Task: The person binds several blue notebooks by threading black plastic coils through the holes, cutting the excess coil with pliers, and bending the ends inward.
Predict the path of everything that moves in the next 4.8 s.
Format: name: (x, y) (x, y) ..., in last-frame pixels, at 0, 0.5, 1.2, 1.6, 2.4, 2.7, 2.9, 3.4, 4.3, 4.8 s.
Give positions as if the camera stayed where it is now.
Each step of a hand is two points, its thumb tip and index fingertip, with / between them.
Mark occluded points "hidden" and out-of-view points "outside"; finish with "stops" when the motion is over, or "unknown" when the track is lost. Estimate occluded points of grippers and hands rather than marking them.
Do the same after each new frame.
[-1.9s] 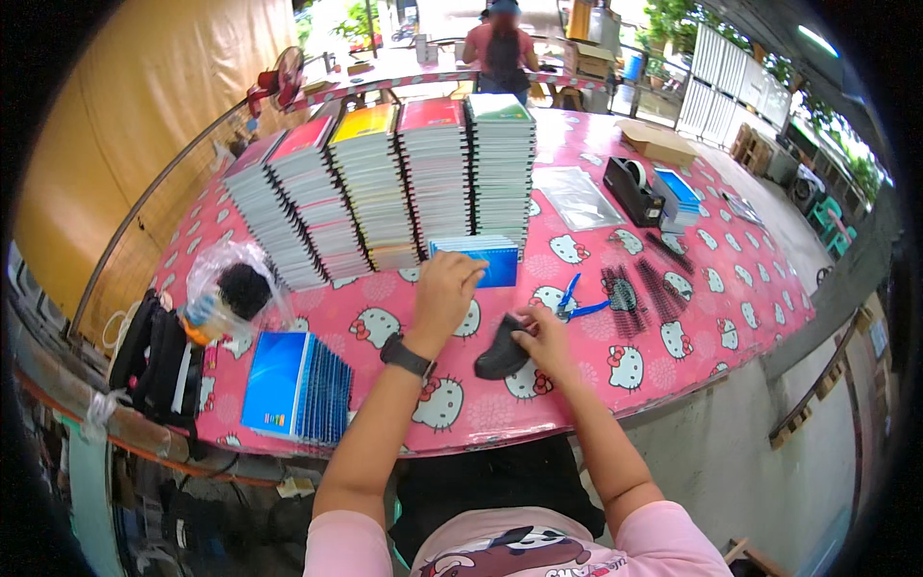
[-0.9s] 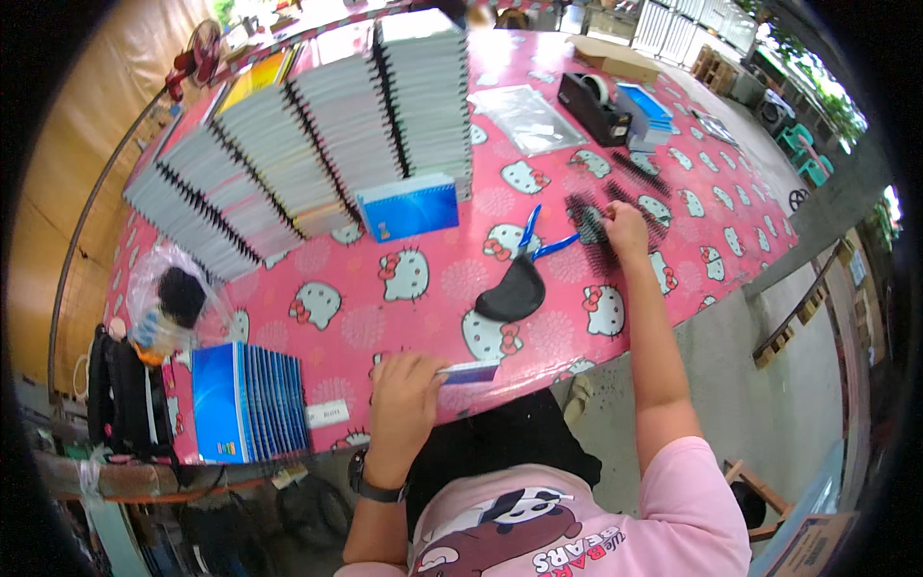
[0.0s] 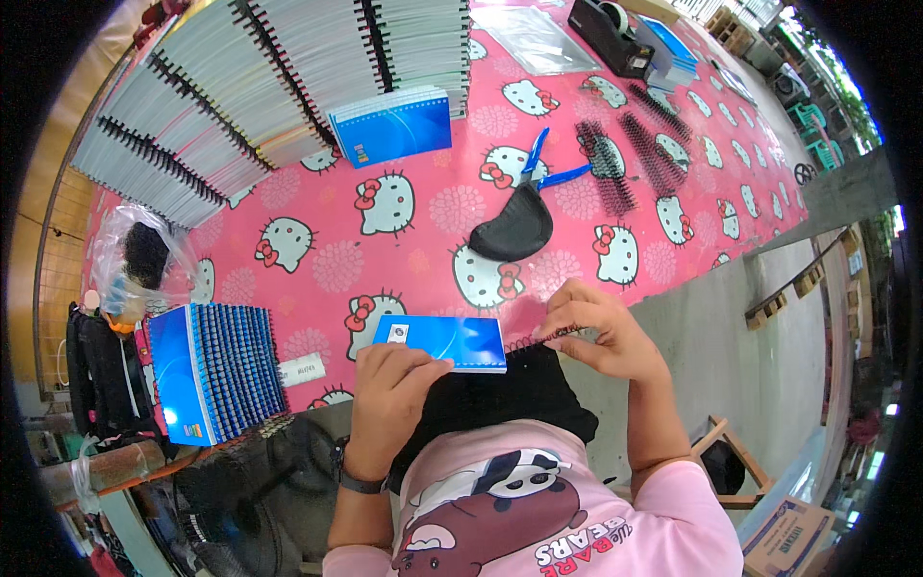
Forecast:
black rubber pad: (515, 228) (515, 228) (515, 228) (515, 228) (515, 228) (507, 225) (502, 227) (522, 288) (513, 320) (477, 312)
blue notebook: (440, 343) (441, 344) (450, 301) (449, 296) (425, 309) (427, 310) (429, 314) (436, 331) (434, 328) (439, 324)
black plastic coil: (548, 335) (540, 345) (522, 288) (532, 277) (536, 296) (540, 318) (540, 331) (541, 346) (541, 344) (511, 336)
left hand: (433, 378)/(443, 364) (434, 376)/(443, 361) (433, 315)/(432, 298) (435, 301)/(435, 283) (495, 315)/(486, 290) (497, 320)/(485, 299) (494, 327)/(476, 302) (448, 341)/(421, 300) (442, 335)/(396, 314) (442, 333)/(401, 315)
right hand: (555, 348)/(544, 336) (551, 353)/(540, 345) (537, 311)/(523, 284) (537, 281)/(526, 268) (523, 257)/(524, 204) (511, 254)/(528, 187) (507, 266)/(510, 197) (536, 319)/(508, 289) (517, 324)/(494, 298) (498, 309)/(469, 286)

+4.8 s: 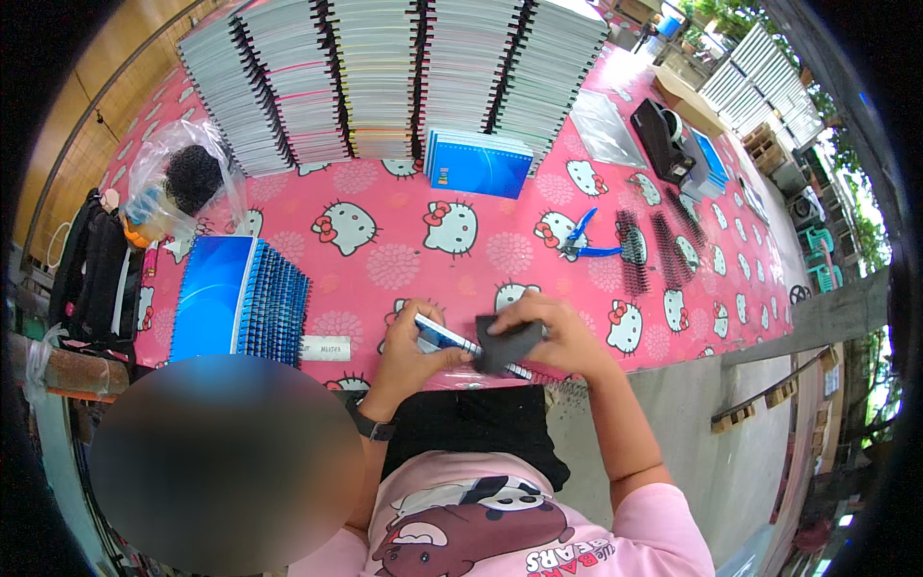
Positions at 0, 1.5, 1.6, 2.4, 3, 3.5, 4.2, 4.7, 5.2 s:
black rubber pad: (505, 343) (487, 289) stops
blue notebook: (464, 346) (468, 355) (463, 356) (191, 327) (214, 314) (213, 305) stops
blue notebook: (479, 170) (479, 170) (479, 170) (479, 170) (479, 170) (494, 171) (441, 316) (456, 341) (470, 347)
black plastic coil: (526, 372) (485, 353) (480, 353) (241, 357) (249, 321) (246, 311) stops
left hand: (466, 355)/(434, 328) (457, 351)/(450, 335) (457, 352)/(448, 337) (173, 347)/(167, 325) (163, 347)/(188, 303) (138, 432)/(124, 397) (420, 338)/(397, 303) (446, 346)/(414, 297) (470, 359)/(486, 344)
right hand: (524, 345)/(507, 318) (455, 370)/(459, 337) (455, 370)/(457, 335) (251, 230)/(253, 212) (257, 216)/(246, 209) (429, 166)/(426, 150) (490, 304)/(482, 281) (467, 351)/(483, 313) (606, 252)/(611, 239)

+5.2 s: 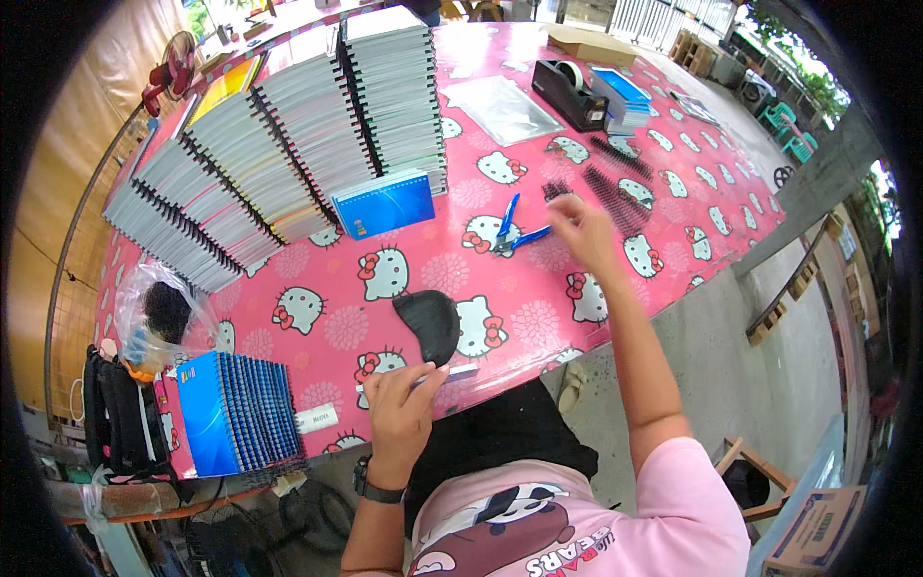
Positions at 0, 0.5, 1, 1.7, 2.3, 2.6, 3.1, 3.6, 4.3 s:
black rubber pad: (431, 323) (431, 323) (431, 323) (431, 323) (431, 323) (431, 323) (425, 321) (422, 330) (472, 343)
blue notebook: (433, 376) (435, 374) (433, 375) (430, 373) (430, 374) (420, 382) (417, 390) (416, 387) (425, 391)
black plastic coil: (557, 195) (587, 191) (593, 189) (513, 334) (490, 362) (487, 364) (506, 372) (513, 383) (511, 388)
left hand: (435, 388)/(441, 370) (434, 384)/(443, 366) (441, 382)/(441, 369) (445, 379)/(442, 364) (442, 382)/(442, 364) (462, 382)/(456, 353) (475, 388)/(468, 367) (477, 393)/(467, 375) (453, 398)/(435, 379)
right hand: (540, 231)/(542, 216) (583, 195)/(589, 183) (592, 190)/(601, 183) (506, 350)/(490, 337) (492, 367)/(476, 356) (491, 369)/(461, 324) (469, 331)/(429, 300) (445, 354)/(413, 315) (506, 381)/(478, 365)

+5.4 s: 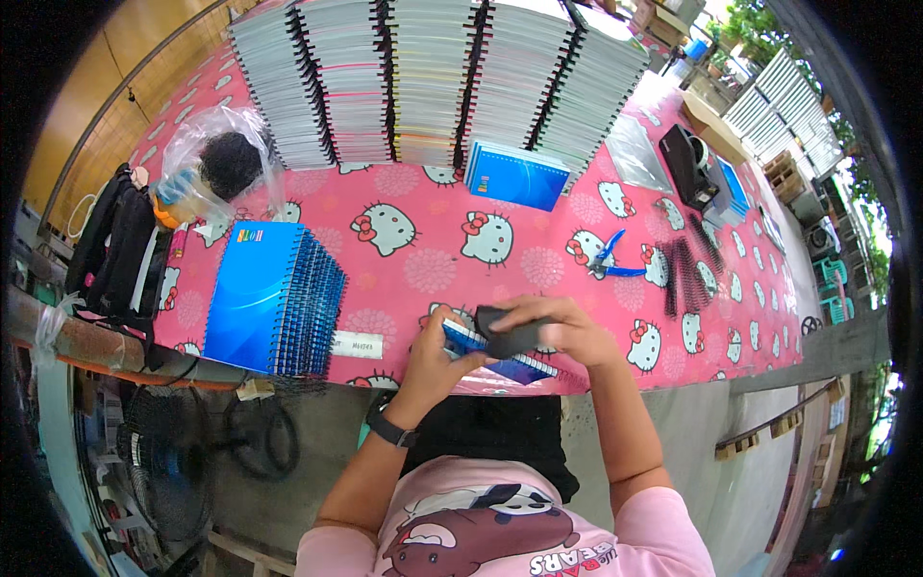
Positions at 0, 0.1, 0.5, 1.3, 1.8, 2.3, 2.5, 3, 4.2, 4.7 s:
black rubber pad: (508, 330) (501, 316) (517, 303) stops
blue notebook: (495, 356) (494, 358) (498, 356) (467, 367) (355, 402) (263, 317) (261, 309) (254, 298) (242, 295) (242, 295)
black plastic coil: (522, 361) (514, 358) (517, 355) (483, 362) (341, 329) (226, 296) (221, 306) (214, 285) (207, 289) (207, 289)
left hand: (492, 359)/(457, 330) (491, 360)/(457, 331) (492, 359)/(461, 328) (479, 369)/(460, 357) (369, 387)/(255, 295) (222, 336)/(195, 326) (208, 340)/(199, 316) (204, 330)/(214, 297) (184, 344)/(191, 306) (234, 488)/(204, 460)
right hand: (533, 325)/(504, 315) (528, 324)/(500, 316) (514, 306)/(523, 259) (479, 375)/(474, 353) (363, 386)/(331, 348) (294, 255)/(292, 218) (288, 240)/(291, 218) (303, 208)/(291, 223) (317, 212)/(315, 214) (528, 169)/(531, 156)

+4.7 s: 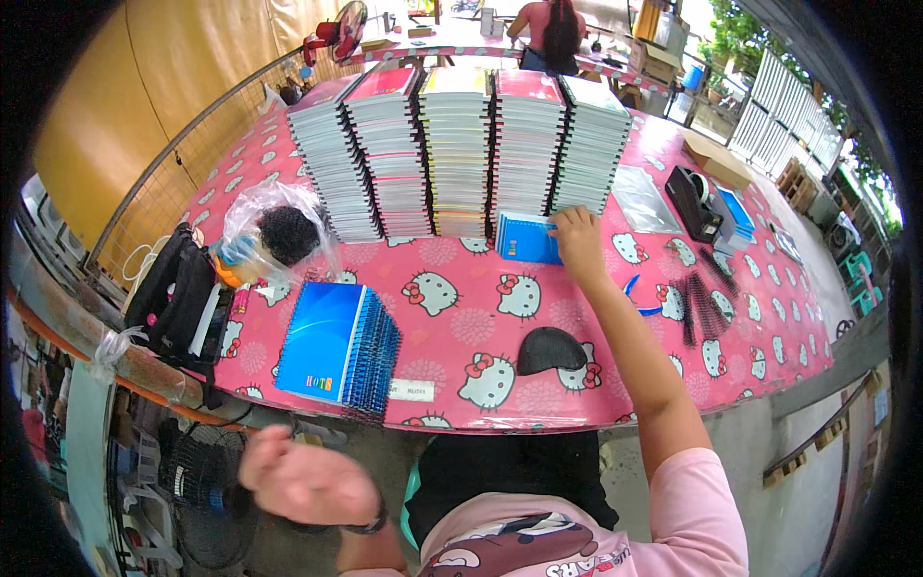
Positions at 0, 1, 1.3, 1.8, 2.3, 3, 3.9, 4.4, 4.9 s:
black rubber pad: (551, 351) (551, 351) (551, 351) (551, 351) (551, 351) (551, 351) (547, 358) (551, 364) (573, 410)
blue notebook: (534, 241) (542, 385) (540, 383) (541, 385) (534, 390) (517, 395) (512, 395) (512, 401) (504, 401)
black plastic coil: hidden hidden (690, 297) (702, 288) (597, 385) (571, 402) (584, 418) (575, 426) (548, 415)
left hand: (311, 481)/(287, 455) (528, 388)/(528, 369) (531, 388)/(541, 379) (532, 393)/(540, 386) (526, 397)/(539, 387) (553, 411)/(558, 383) (558, 416)/(553, 396) (546, 424)/(541, 400) (519, 416)/(513, 396)
right hand: (554, 232)/(556, 221) (558, 357)/(553, 349) (679, 303)/(685, 295) (708, 282)/(699, 279) (592, 395)/(587, 380) (575, 402)/(563, 377) (545, 399)/(537, 351) (552, 397)/(546, 355) (601, 407)/(565, 401)

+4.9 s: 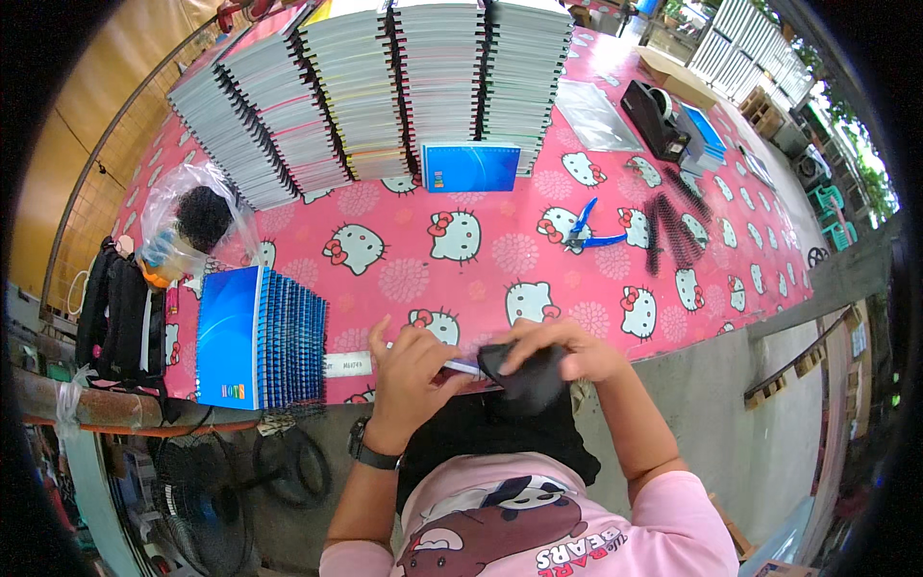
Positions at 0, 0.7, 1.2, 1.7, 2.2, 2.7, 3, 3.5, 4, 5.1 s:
black rubber pad: (525, 375) (496, 339) (457, 326) (484, 270) (478, 281) stops
blue notebook: (447, 365) (452, 351) (464, 353) (468, 350) (438, 368) (408, 390) (280, 384) (229, 339) stops
blue notebook: (472, 169) (472, 169) (472, 169) (472, 169) (472, 169) (472, 169) (472, 169) (472, 169) (403, 163) (477, 370)
black plastic coil: (498, 378) (514, 362) (491, 355) (477, 344) (451, 361) (422, 374) (337, 376) (263, 342) (256, 338) (256, 338)
left hand: (468, 378)/(457, 358) (457, 361)/(422, 338) (463, 359)/(428, 341) (460, 349)/(429, 335) (444, 361)/(423, 356) (428, 380)/(394, 358) (330, 411)/(277, 367) (189, 370)/(194, 339) (174, 459)/(155, 419) (454, 380)/(451, 365)
right hand: (559, 370)/(515, 362) (504, 333)/(480, 325) (472, 333)/(457, 323) (473, 307)/(475, 261) (433, 381)/(430, 347) (415, 394)/(404, 362) (309, 282)/(311, 264) (256, 258)/(249, 257) (393, 175)/(391, 162) (525, 372)/(522, 336)

